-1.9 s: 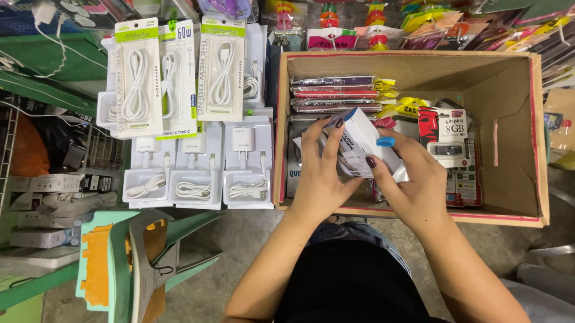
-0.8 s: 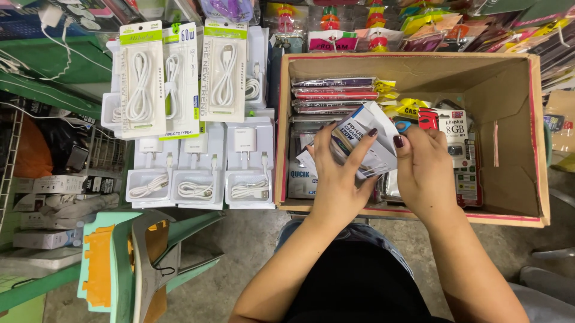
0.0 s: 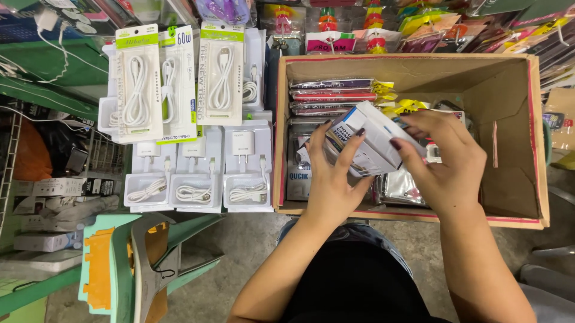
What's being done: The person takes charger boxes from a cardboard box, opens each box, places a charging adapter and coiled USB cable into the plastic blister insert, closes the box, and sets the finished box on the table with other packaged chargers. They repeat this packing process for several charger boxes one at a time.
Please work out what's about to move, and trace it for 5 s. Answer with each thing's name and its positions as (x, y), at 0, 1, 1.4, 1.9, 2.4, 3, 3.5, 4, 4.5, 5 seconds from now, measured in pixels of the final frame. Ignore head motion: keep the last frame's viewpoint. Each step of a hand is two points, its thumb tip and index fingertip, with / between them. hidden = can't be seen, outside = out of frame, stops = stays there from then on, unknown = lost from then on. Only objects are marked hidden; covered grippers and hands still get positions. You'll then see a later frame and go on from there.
white and blue QUCIK charger box: (368, 139) (364, 129) (375, 127) (381, 129) (357, 136) (350, 138) (359, 128) (353, 136) (335, 123) (329, 120)
white charging adapter: hidden hidden hidden hidden hidden hidden (362, 134) (355, 138) (340, 121) (337, 121)
left hand: (372, 176)/(360, 135) (365, 169)/(354, 126) (368, 167)/(359, 123) (357, 170)/(338, 118) (345, 149)/(322, 133) (295, 145)/(306, 139) (311, 155)/(301, 123) (300, 131)/(351, 118) (285, 124)/(318, 102) (281, 127)/(312, 104)
right hand: (398, 145)/(411, 125) (414, 131)/(426, 108) (392, 147)/(379, 133) (395, 146)/(390, 134) (370, 155)/(374, 136) (402, 169)/(377, 138) (405, 173)/(386, 156) (415, 171)/(392, 148) (375, 196)/(374, 176) (397, 195)/(355, 170)

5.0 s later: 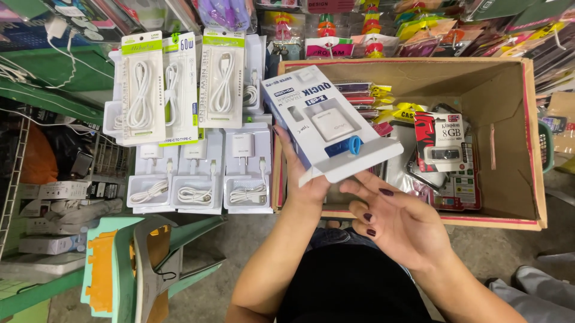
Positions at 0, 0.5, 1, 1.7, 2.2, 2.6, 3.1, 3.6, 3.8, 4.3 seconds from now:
white and blue QUCIK charger box: (323, 123) (323, 127) (319, 122) (279, 140) (269, 140) (252, 140) (237, 138) (280, 114) (291, 115) (314, 135)
white plastic blister tray: hidden hidden hidden (368, 162) (371, 144) (367, 142) (393, 131) (401, 137) (403, 137) (411, 134)
white charging adapter: (332, 124) (332, 130) (337, 132) (365, 153) (369, 138) (378, 135) (421, 126) (428, 134) (429, 134) (438, 130)
coiled white USB cable: hidden hidden hidden (281, 132) (293, 133) (345, 163) (349, 130) (358, 135) (359, 135) (377, 146)
left hand: (277, 130)/(307, 107) (276, 138)/(310, 112) (274, 134)/(306, 106) (217, 161)/(244, 116) (212, 176)/(237, 121) (194, 177)/(215, 118) (186, 175)/(201, 125) (287, 162)/(273, 135) (308, 173)/(293, 142) (276, 239)/(291, 161)
right hand: (389, 195)/(349, 171) (367, 177)/(359, 175) (372, 182)/(361, 161) (395, 162)/(378, 148) (402, 148)/(389, 136) (414, 144)/(398, 128) (456, 138)/(440, 122) (462, 147)/(448, 130) (462, 146)/(447, 130) (471, 142)/(455, 125)

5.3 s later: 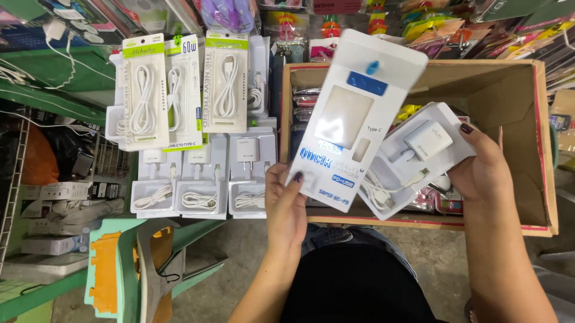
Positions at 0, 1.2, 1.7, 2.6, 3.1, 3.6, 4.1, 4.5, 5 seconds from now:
white and blue QUCIK charger box: (352, 121) (318, 122) (317, 118) (328, 129) (336, 135) hidden hidden hidden hidden
white plastic blister tray: (415, 160) (389, 149) (415, 132) (399, 138) (377, 160) (359, 162) (360, 163) (360, 163) (355, 163)
white charging adapter: (428, 140) (393, 127) (424, 106) (404, 112) (379, 135) (355, 138) (358, 141) (357, 142) (347, 152)
coiled white USB cable: (377, 190) (373, 189) (397, 174) (383, 180) (366, 201) (357, 204) stops
left hand: (298, 177)/(289, 164) (289, 186)/(279, 158) (299, 174)/(296, 150) (315, 177)/(320, 137) (332, 162)/(339, 147) (355, 183)/(346, 149) (353, 183)/(346, 151) (352, 181)/(348, 152) (342, 172)/(343, 156)
right hand: (470, 130)/(450, 117) (421, 104)/(404, 96) (454, 80)/(436, 79) (434, 84)/(417, 82) (403, 106)/(387, 103) (407, 122)/(418, 99) (369, 164)/(370, 123) (370, 163)/(373, 129) (363, 168)/(363, 147)

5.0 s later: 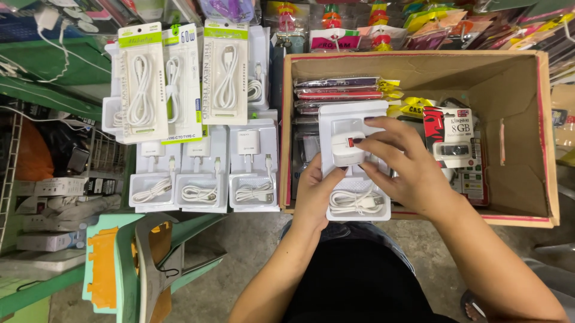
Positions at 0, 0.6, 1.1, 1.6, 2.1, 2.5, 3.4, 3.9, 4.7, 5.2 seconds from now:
white charging adapter: (349, 149) (368, 168) (377, 165) (388, 132) (388, 138) (390, 146) (386, 130) (365, 135) (356, 141) (347, 142)
left hand: (343, 170)/(343, 153) (340, 165)/(340, 147) (341, 167)/(341, 150) (344, 168)/(343, 152) (347, 169)/(345, 151) (348, 168)/(346, 150) (344, 169)/(342, 151) (349, 173)/(339, 146) (343, 162)/(341, 146) (342, 156)/(341, 142)
right hand: (365, 166)/(365, 144) (373, 177)/(395, 154) (378, 178)/(426, 142) (418, 130)/(385, 126) (414, 132)/(371, 126) (414, 138)/(359, 125) (413, 125)/(371, 131) (383, 141)/(377, 106) (366, 140)/(370, 122) (369, 147)/(376, 124)

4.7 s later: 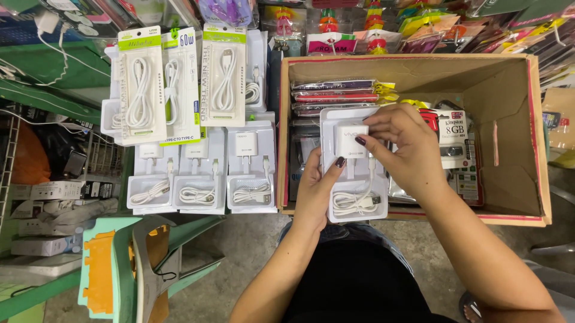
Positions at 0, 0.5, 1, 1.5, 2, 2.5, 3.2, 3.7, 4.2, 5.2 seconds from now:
white plastic blister tray: (354, 164) (352, 167) (358, 167) (357, 169) (355, 169) (335, 149) (340, 155) (343, 158) (335, 147) (333, 145)
white charging adapter: (353, 142) (344, 143) (351, 146) (350, 147) (349, 146) (327, 127) (334, 134) (338, 134) (329, 124) (328, 122)
coiled white USB cable: (355, 204) (356, 207) (360, 208) (358, 210) (356, 210) (340, 191) (337, 195) (336, 196) (346, 188) (374, 181)
left hand: (341, 163)/(338, 147) (340, 157)/(339, 144) (347, 160)/(347, 145) (347, 162)/(345, 146) (346, 162)/(344, 145) (321, 140)/(323, 128) (328, 145)/(328, 134) (329, 146)/(332, 139) (332, 166)/(332, 145) (331, 164)/(325, 142)
right hand: (363, 140)/(366, 123) (366, 147)/(373, 125) (363, 156)/(363, 123) (363, 156)/(358, 142) (362, 156)/(357, 142) (358, 201)/(353, 184) (349, 207)/(354, 190) (346, 210)/(357, 196) (353, 198)/(354, 176) (372, 186)/(377, 173)

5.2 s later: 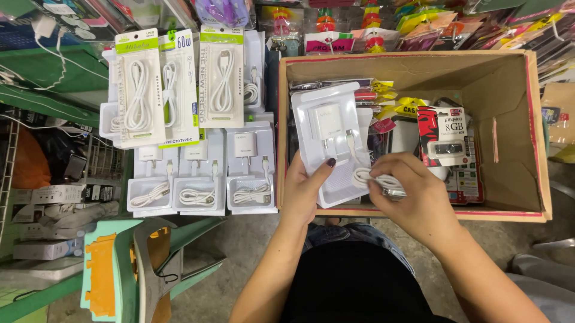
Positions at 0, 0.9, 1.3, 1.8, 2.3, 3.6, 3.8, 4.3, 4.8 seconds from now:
white plastic blister tray: (332, 144) (333, 144) (334, 145) (329, 144) (330, 141) (345, 149) stops
white charging adapter: (326, 121) (326, 123) (328, 124) (323, 123) (320, 120) (337, 125) stops
coiled white USB cable: (373, 179) (373, 184) (376, 180) (381, 187) (405, 168) (374, 179) (379, 184) (360, 179) (360, 178)
left hand: (330, 164)/(324, 141) (339, 168)/(329, 145) (343, 169)/(330, 144) (338, 166)/(326, 142) (339, 164)/(327, 141) (349, 168)/(341, 147) stops
right hand: (371, 185)/(375, 172) (366, 187)/(379, 173) (370, 181)/(375, 166) (371, 184)/(383, 177) (386, 179)/(395, 154) (382, 181)/(373, 168) (381, 186)/(377, 169) (378, 170)/(383, 155) (385, 162)/(397, 157)

